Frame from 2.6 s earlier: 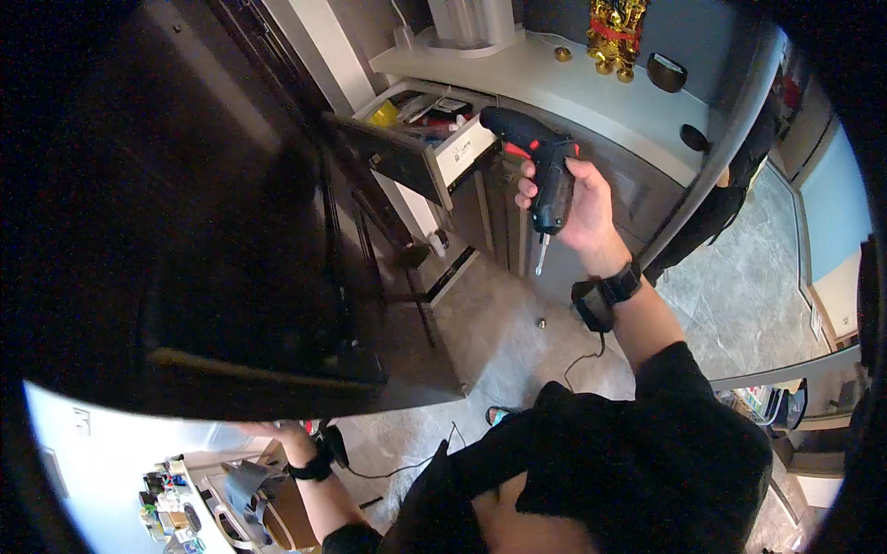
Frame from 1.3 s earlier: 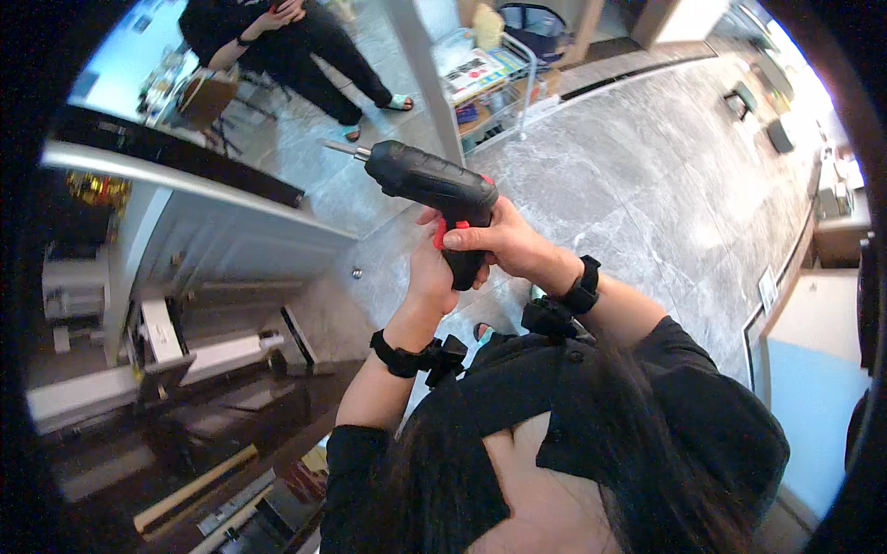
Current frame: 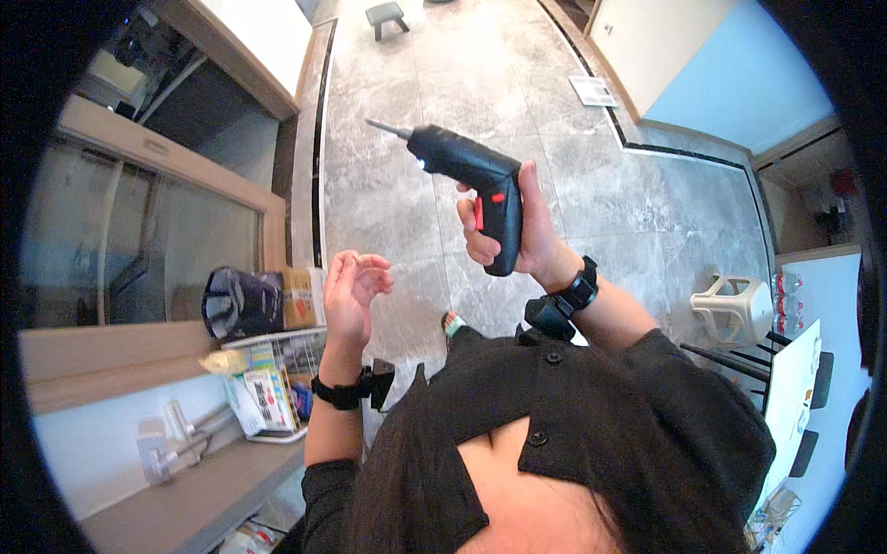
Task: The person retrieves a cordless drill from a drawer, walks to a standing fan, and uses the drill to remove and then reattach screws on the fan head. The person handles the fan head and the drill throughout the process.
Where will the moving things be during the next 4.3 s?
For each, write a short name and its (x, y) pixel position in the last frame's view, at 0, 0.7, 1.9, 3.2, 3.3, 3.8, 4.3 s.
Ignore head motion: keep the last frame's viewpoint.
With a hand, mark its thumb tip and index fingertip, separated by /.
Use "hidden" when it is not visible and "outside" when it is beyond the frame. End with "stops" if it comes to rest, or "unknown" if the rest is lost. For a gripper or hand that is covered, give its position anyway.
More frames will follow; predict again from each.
black and red cordless drill: (478, 172) (498, 77) outside outside outside outside outside
left hand: (347, 254)/(359, 257) (365, 117)/(374, 122) outside outside stops
right hand: (536, 159)/(460, 190) (537, 78)/(489, 82) outside outside outside outside outside

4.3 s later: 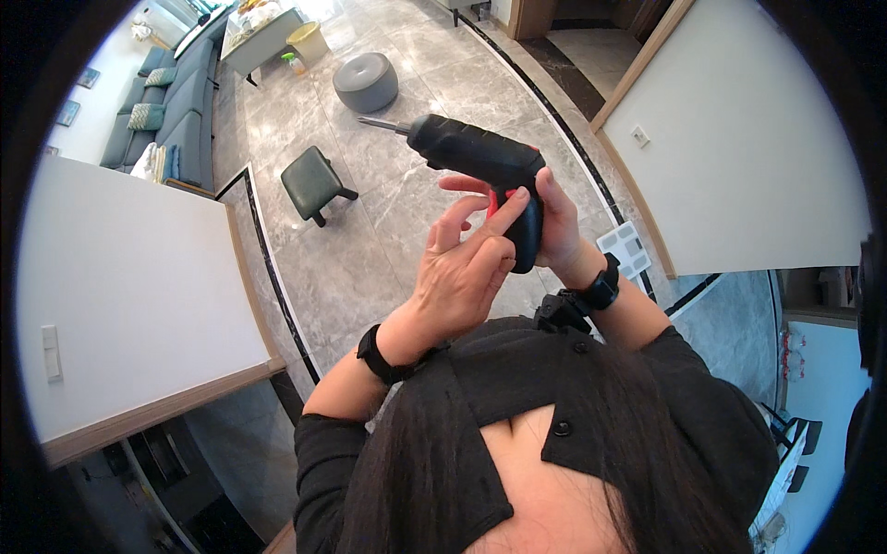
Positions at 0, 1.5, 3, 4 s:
black and red cordless drill: (489, 161) (474, 134) outside outside
left hand: (505, 261)/(502, 259) (426, 243)/(421, 245) outside outside
right hand: (550, 160)/(465, 152) (529, 127)/(464, 177) outside outside

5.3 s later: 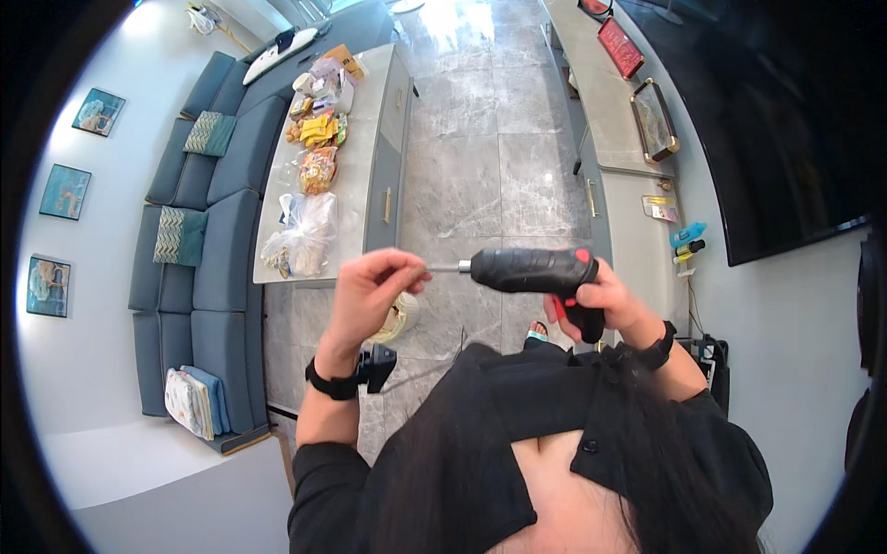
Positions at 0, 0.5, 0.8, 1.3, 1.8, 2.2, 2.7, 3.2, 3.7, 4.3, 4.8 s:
black and red cordless drill: (543, 273) (509, 88) (493, 38) outside outside outside outside outside outside outside outside
small metal screw: (425, 269) (418, 91) (429, 37) outside outside outside outside outside hidden hidden hidden
left hand: (415, 267)/(424, 267) (409, 91)/(415, 91) (397, 57)/(401, 57) outside/(465, 1) outside outside outside outside outside outside outside
right hand: (576, 297)/(535, 266) (541, 86)/(504, 98) (513, 38)/(490, 50) outside outside outside outside outside outside outside outside

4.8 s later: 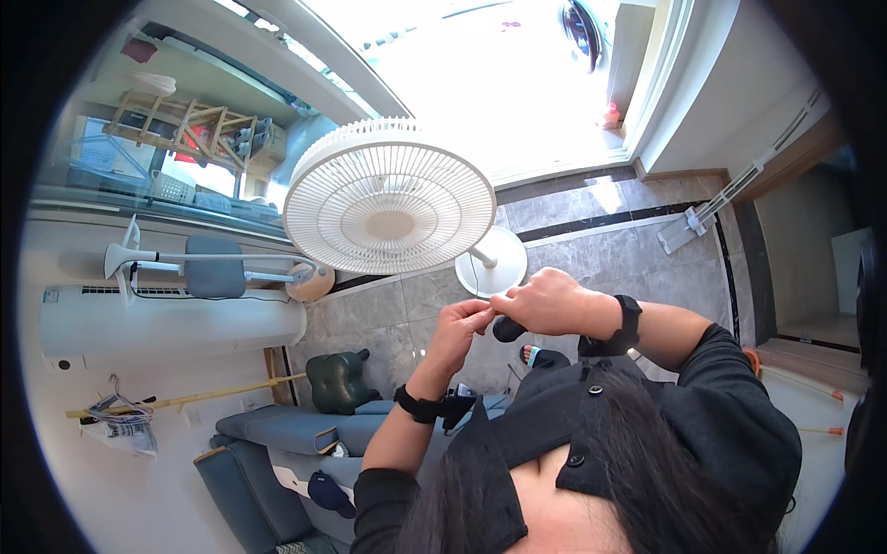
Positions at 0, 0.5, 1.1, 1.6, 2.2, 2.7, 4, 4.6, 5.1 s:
black and red cordless drill: (509, 328) (523, 278) (499, 243) (512, 218) (524, 192) (524, 265) (451, 280) (449, 277) (461, 292)
white standing fan: (416, 222) (416, 222) (416, 222) (416, 222) (406, 197) (393, 196) (363, 201) stops
left hand: (492, 310)/(500, 309) (375, 283)/(361, 278) (373, 266)/(361, 246) (392, 261)/(369, 246) (419, 261)/(381, 250) (410, 264)/(383, 241) (393, 277)/(381, 260) (386, 276)/(369, 265) (349, 284)/(315, 269)
right hand: (516, 312)/(509, 303) (527, 260)/(522, 250) (491, 223)/(493, 215) (495, 195)/(500, 189) (505, 172)/(511, 166) (518, 244)/(514, 244) (457, 265)/(450, 264) (456, 263)/(444, 262) (465, 275)/(453, 273)

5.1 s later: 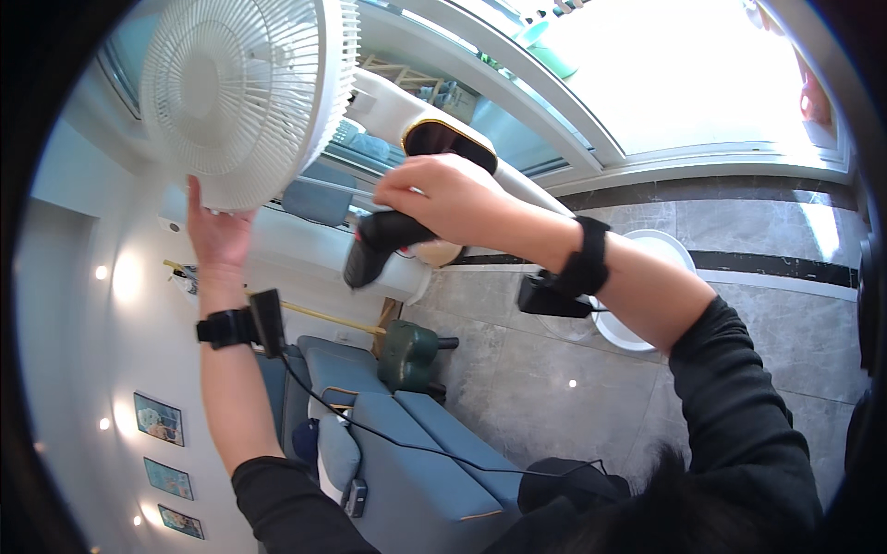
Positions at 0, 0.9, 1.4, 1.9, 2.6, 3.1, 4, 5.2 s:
black and red cordless drill: (380, 241) (571, 272) (568, 291) (674, 268) (752, 321) (760, 338) (756, 343) (750, 344)
white standing fan: (395, 114) (432, 140) (416, 155) (457, 179) (584, 283) (619, 326) stops
left hand: (192, 178)/(218, 169) (183, 183)/(197, 169) (168, 225)/(182, 207) (273, 274)/(289, 261) (448, 341)/(465, 338) (504, 369)/(516, 378) (532, 352)/(552, 349) (571, 347)/(557, 324)
right hand: (382, 203)/(381, 203) (567, 243)/(572, 251) (563, 264)/(564, 267) (660, 240)/(667, 241) (737, 302)/(746, 306) (746, 321)/(754, 323) stops

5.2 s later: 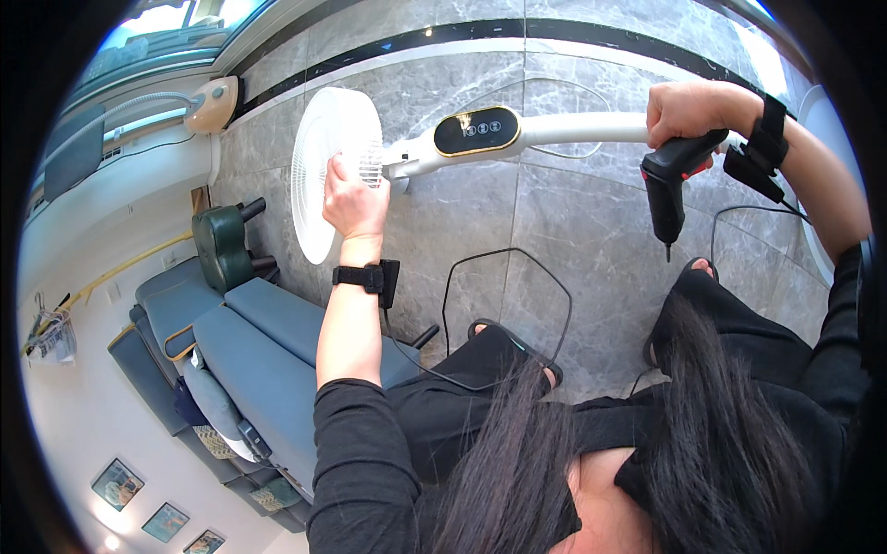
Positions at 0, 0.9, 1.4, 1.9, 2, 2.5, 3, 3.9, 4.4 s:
black and red cordless drill: (668, 176) (406, 197) (405, 201) (409, 203) (410, 202) (408, 201) (410, 199) (409, 201) (453, 248)
white standing fan: (443, 138) (362, 149) (358, 156) (356, 160) (356, 159) (354, 161) (355, 160) (354, 163) (395, 171)
left hand: (376, 179)/(344, 157) (388, 196)/(345, 163) (395, 207)/(354, 170) (399, 208)/(360, 173) (400, 208)/(360, 174) (399, 206)/(362, 172) (402, 209)/(362, 173) (398, 209)/(360, 173) (393, 210)/(357, 168)
right hand: (658, 143)/(664, 144) (392, 174)/(402, 169) (387, 181)/(394, 172) (383, 177)/(396, 173) (382, 177)/(396, 172) (380, 178)/(396, 170) (384, 178)/(394, 171) (385, 180)/(393, 175) (441, 216)/(454, 215)

